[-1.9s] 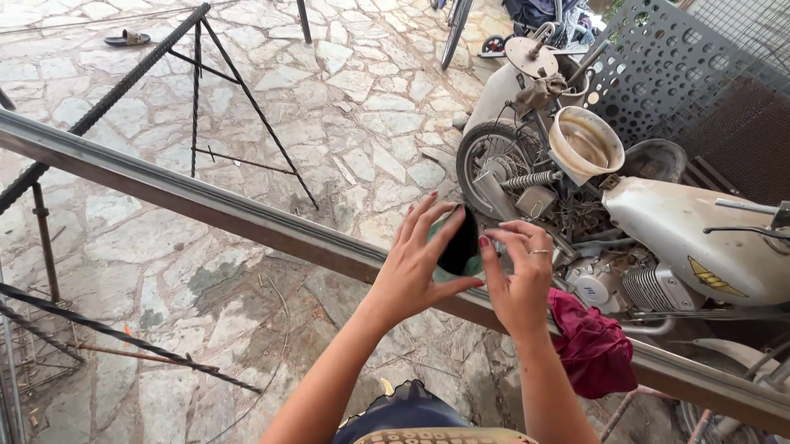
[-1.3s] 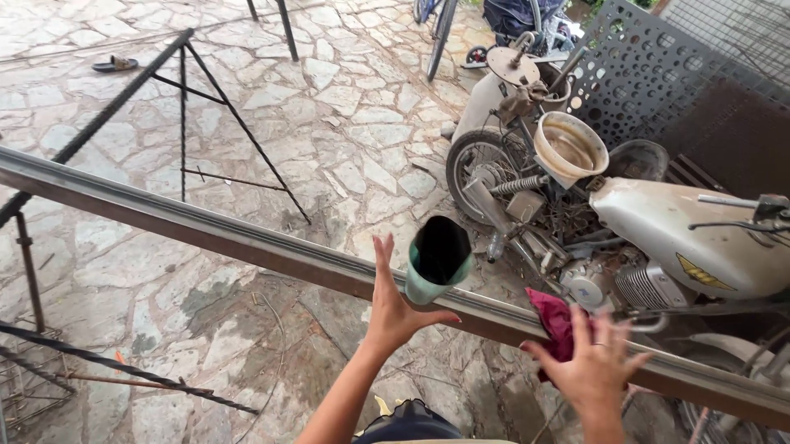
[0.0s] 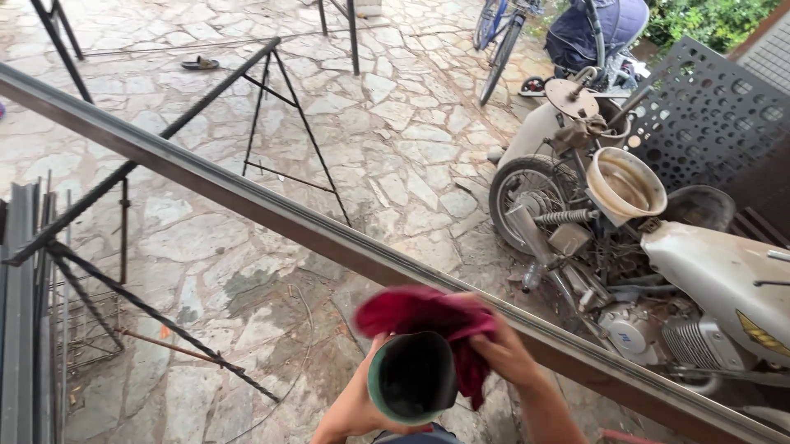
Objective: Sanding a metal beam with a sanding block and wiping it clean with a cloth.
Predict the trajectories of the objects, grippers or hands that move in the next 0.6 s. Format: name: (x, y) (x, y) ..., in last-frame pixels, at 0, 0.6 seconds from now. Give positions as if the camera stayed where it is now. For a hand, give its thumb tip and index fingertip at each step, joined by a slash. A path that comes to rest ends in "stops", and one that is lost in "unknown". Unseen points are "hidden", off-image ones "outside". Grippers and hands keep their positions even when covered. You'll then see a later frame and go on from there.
green plastic cup: (411, 380) (302, 339)
maroon cloth: (432, 321) (273, 301)
black sandpaper sheet: (417, 372) (303, 327)
left hand: (426, 425)/(406, 333) (332, 372)/(296, 320)
right hand: (474, 338)/(451, 306) (413, 306)/(443, 269)

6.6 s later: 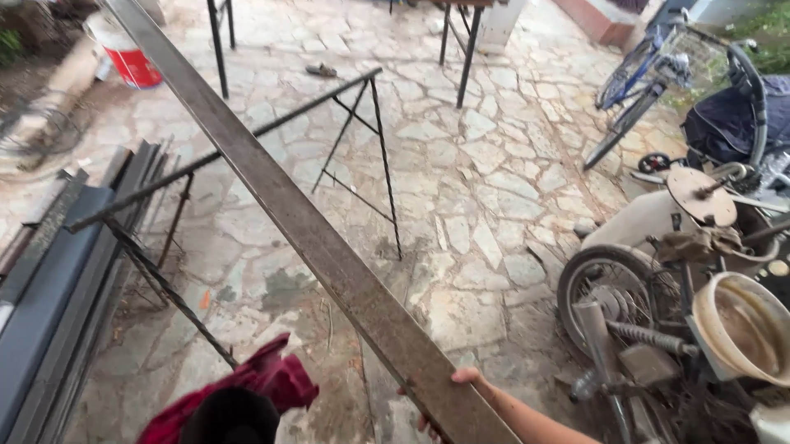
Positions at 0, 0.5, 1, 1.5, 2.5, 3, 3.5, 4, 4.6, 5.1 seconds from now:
green plastic cup: hidden hidden (259, 433) outside outside outside outside outside outside outside
maroon cloth: hidden hidden (277, 373) (325, 392) outside outside outside outside outside hidden
long rusty metal beam: (370, 308) (375, 308) outside stops
black sandpaper sheet: hidden hidden (268, 420) (309, 443) outside outside outside outside outside outside
right hand: (452, 376)/(400, 395) (454, 367)/(447, 369) (348, 409)/(350, 351) outside/(369, 399) outside outside outside outside outside unknown

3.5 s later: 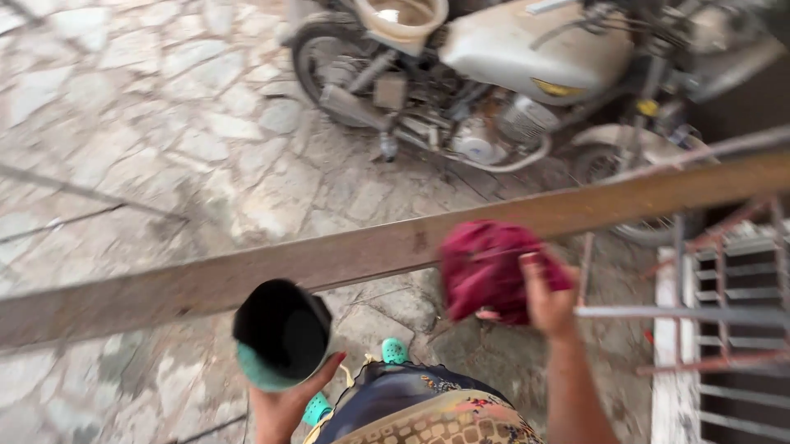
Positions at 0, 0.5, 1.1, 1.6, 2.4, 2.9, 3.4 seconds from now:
green plastic cup: (283, 343) (348, 318) (476, 329) (574, 313) (653, 241) outside outside
maroon cloth: (491, 271) (507, 332) outside outside outside (745, 160) outside
black sandpaper sheet: (284, 326) (352, 298) (486, 321) (581, 305) (656, 233) outside outside
left hand: (339, 359)/(286, 327) (394, 354)/(366, 311) (496, 376)/(487, 325) (603, 356)/(574, 311) (684, 269)/(636, 216) outside/(780, 171) outside
right hand: (530, 260)/(523, 258) (524, 338)/(527, 346) outside outside outside (753, 184)/(747, 162) outside

